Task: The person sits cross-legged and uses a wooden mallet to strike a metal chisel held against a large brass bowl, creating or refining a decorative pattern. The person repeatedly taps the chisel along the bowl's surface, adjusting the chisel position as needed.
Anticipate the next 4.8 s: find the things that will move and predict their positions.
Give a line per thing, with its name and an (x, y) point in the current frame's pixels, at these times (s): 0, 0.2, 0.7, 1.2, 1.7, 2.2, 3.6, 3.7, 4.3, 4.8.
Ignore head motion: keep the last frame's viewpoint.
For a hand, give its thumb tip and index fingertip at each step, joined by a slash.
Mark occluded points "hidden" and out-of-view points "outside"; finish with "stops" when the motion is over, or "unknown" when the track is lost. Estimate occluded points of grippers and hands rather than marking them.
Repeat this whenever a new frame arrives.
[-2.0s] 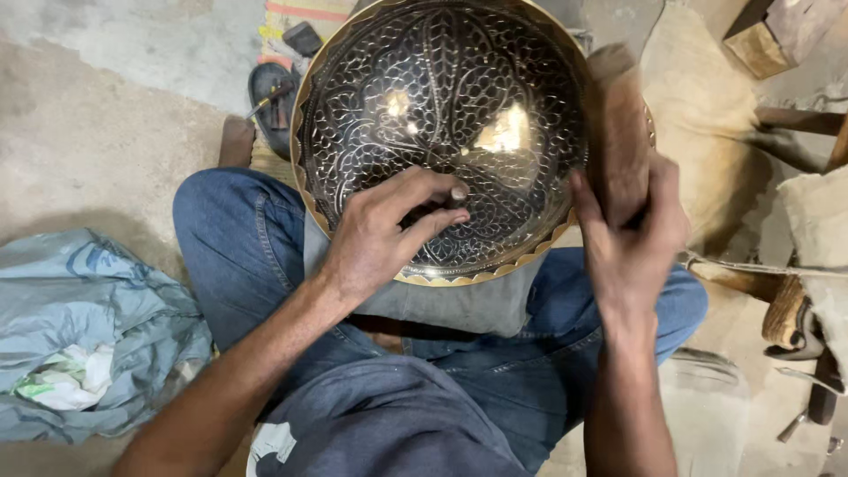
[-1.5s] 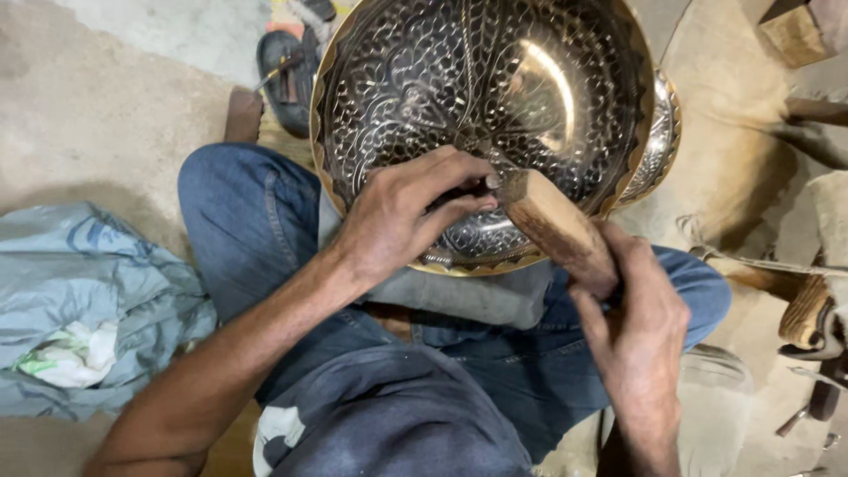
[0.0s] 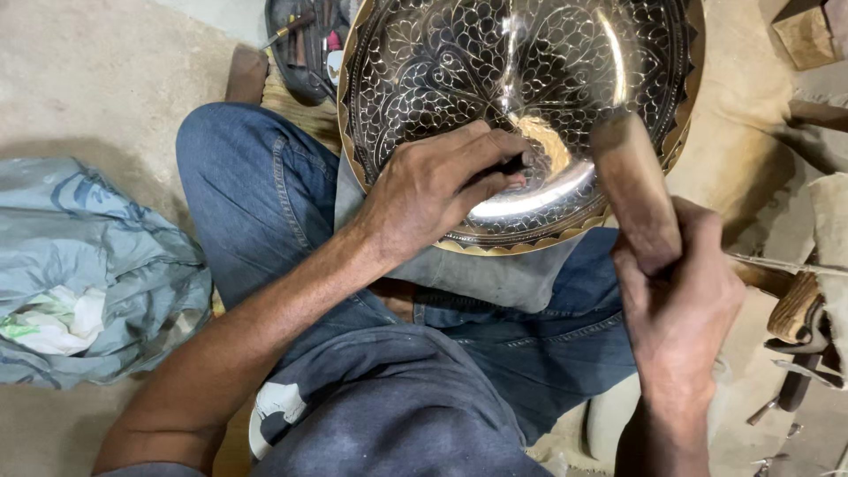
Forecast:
wooden block mallet: (636, 193) (637, 203) (614, 204) (637, 207) (632, 205) (636, 194) (627, 202) (597, 197) stops
right hand: (626, 243)/(667, 208) (631, 241)/(673, 209) (638, 253)/(678, 211) (641, 238)/(679, 212) (631, 238)/(663, 213) (621, 236)/(660, 208) (644, 242)/(677, 220) (641, 248)/(675, 220) (638, 238)/(672, 207) (630, 239)/(675, 201)

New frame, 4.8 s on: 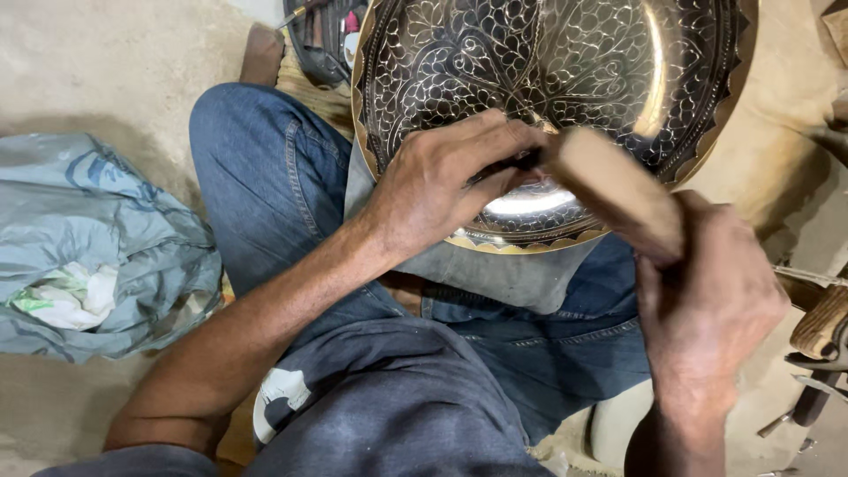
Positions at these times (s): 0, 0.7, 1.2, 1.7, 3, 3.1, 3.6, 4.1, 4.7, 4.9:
wooden block mallet: (619, 196) (604, 194) (776, 227) (599, 203) (672, 211) (643, 206) (687, 209) (605, 211) (633, 189) (607, 194)
small metal chisel: (529, 159) (518, 162) (530, 160) (518, 161) (547, 162) (547, 163) (544, 162) (531, 168) (494, 145) (509, 153)
large engraved brass bowl: (551, 73) (549, 75) (552, 73) (545, 76) (564, 72) (565, 71) (560, 71) (549, 75) (513, 81) (519, 77)
left hand: (524, 181)/(537, 141) (522, 182)/(535, 145) (525, 183)/(537, 143) (516, 181)/(533, 142) (531, 187)/(554, 138) (531, 188)/(554, 139) (529, 183)/(553, 135) (516, 186)/(549, 143) (508, 169)/(516, 133) (510, 180)/(527, 143)
right hand: (649, 241)/(700, 204) (644, 238)/(689, 207) (680, 242)/(728, 219) (638, 250)/(674, 220) (650, 245)/(694, 219) (652, 244)/(697, 222) (648, 249)/(689, 232) (626, 258)/(668, 227) (624, 253)/(676, 206) (637, 259)/(683, 195)

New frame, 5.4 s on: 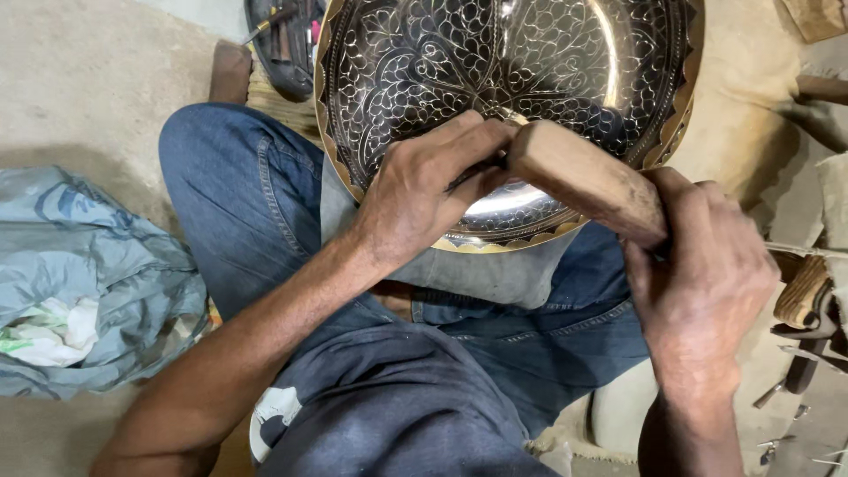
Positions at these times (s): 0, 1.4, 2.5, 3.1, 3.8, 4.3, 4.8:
wooden block mallet: (588, 184) (595, 179) (647, 172) (612, 172) (602, 182) (649, 179) (698, 158)
small metal chisel: (494, 158) (486, 154) (499, 154) (502, 156) (498, 154) (506, 152) (513, 152)
right hand: (639, 230)/(670, 191) (643, 208)/(680, 195) (647, 196)/(675, 198) (649, 204)/(678, 202) (660, 208)/(685, 198) (643, 223)/(679, 207) (650, 210)/(683, 202)

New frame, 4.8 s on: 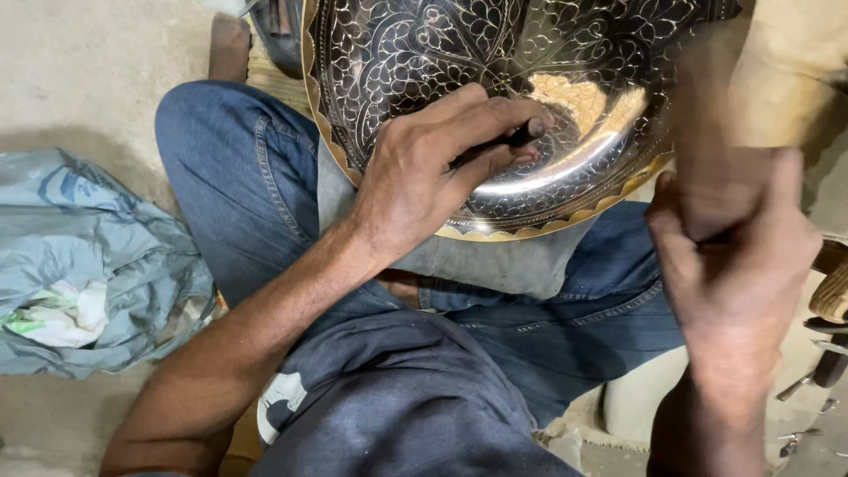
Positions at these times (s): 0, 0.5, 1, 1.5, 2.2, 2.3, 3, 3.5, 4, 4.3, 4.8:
wooden block mallet: (716, 139) (637, 155) (646, 177) (613, 184) (708, 173) (603, 176) (627, 160) (609, 162) (616, 163) (676, 154) (654, 147)
large engraved brass bowl: (525, 45) (516, 51) (507, 52) (510, 52) (517, 49) stops
left hand: (506, 158)/(523, 110) (503, 160)/(523, 117) (515, 153)/(534, 117) (521, 166)/(539, 125) (518, 164)/(534, 124) (517, 165)/(533, 123) (513, 158)/(529, 116) (511, 159)/(532, 117) (514, 154)/(532, 111) stops
right hand: (663, 193)/(698, 185) (653, 195)/(693, 181) (639, 215)/(683, 192) (628, 227)/(662, 184) (662, 211)/(704, 199) (656, 212)/(693, 199) (671, 197)/(706, 177) (657, 196)/(695, 187) (663, 206)/(706, 186) (653, 198)/(698, 187) (663, 198)/(703, 173)

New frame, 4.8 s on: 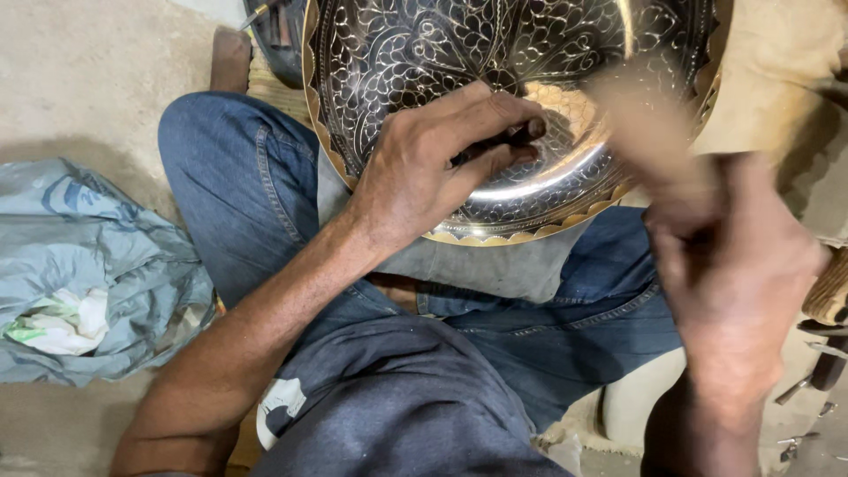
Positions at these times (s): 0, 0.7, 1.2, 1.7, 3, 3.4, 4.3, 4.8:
wooden block mallet: (659, 151) (610, 162) (644, 163) (631, 160) (614, 167) (705, 160) (763, 189) (781, 175)
small metal chisel: (521, 133) (513, 134) (526, 134) (523, 135) (524, 133) (535, 129) stops
left hand: (509, 157)/(525, 116) (515, 152)/(528, 112) (522, 159)/(536, 117) (517, 158)/(535, 118) (519, 153)/(540, 110) (521, 152)/(545, 109) (522, 152)/(548, 106) (523, 151)/(550, 101)
right hand: (669, 203)/(710, 178) (656, 204)/(700, 200) (655, 213)/(698, 197) (673, 203)/(702, 188) (655, 194)/(700, 179) (655, 202)/(694, 188) (653, 204)/(709, 174) (654, 213)/(712, 183)

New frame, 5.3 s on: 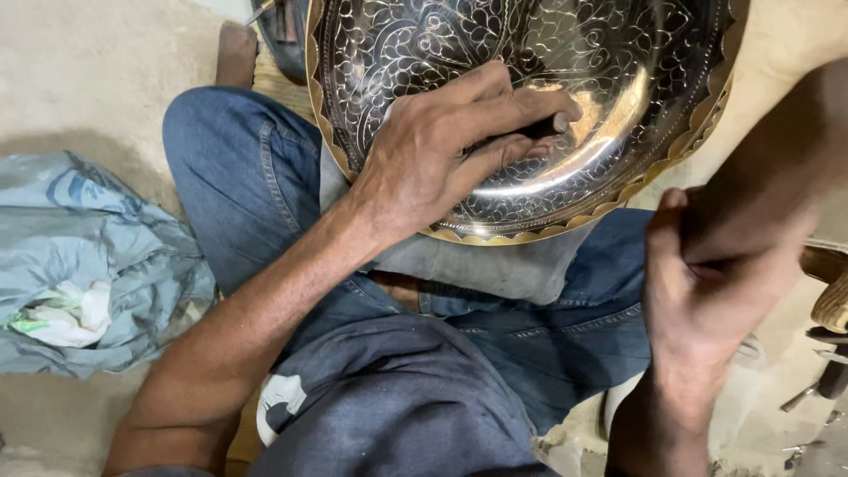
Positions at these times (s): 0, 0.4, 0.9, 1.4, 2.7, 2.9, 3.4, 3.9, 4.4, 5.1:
wooden block mallet: (768, 170) (670, 171) (692, 176) (685, 166) (644, 154) (637, 153) (684, 170) (621, 171) (659, 180) (692, 187)
right hand: (665, 204)/(736, 177) (657, 218)/(698, 188) (651, 216)/(691, 192) (636, 214)/(682, 194) (638, 223)/(703, 163) (639, 229)/(701, 165) (674, 214)/(736, 176) (660, 208)/(723, 184) (653, 232)/(705, 198) (656, 229)/(711, 195)

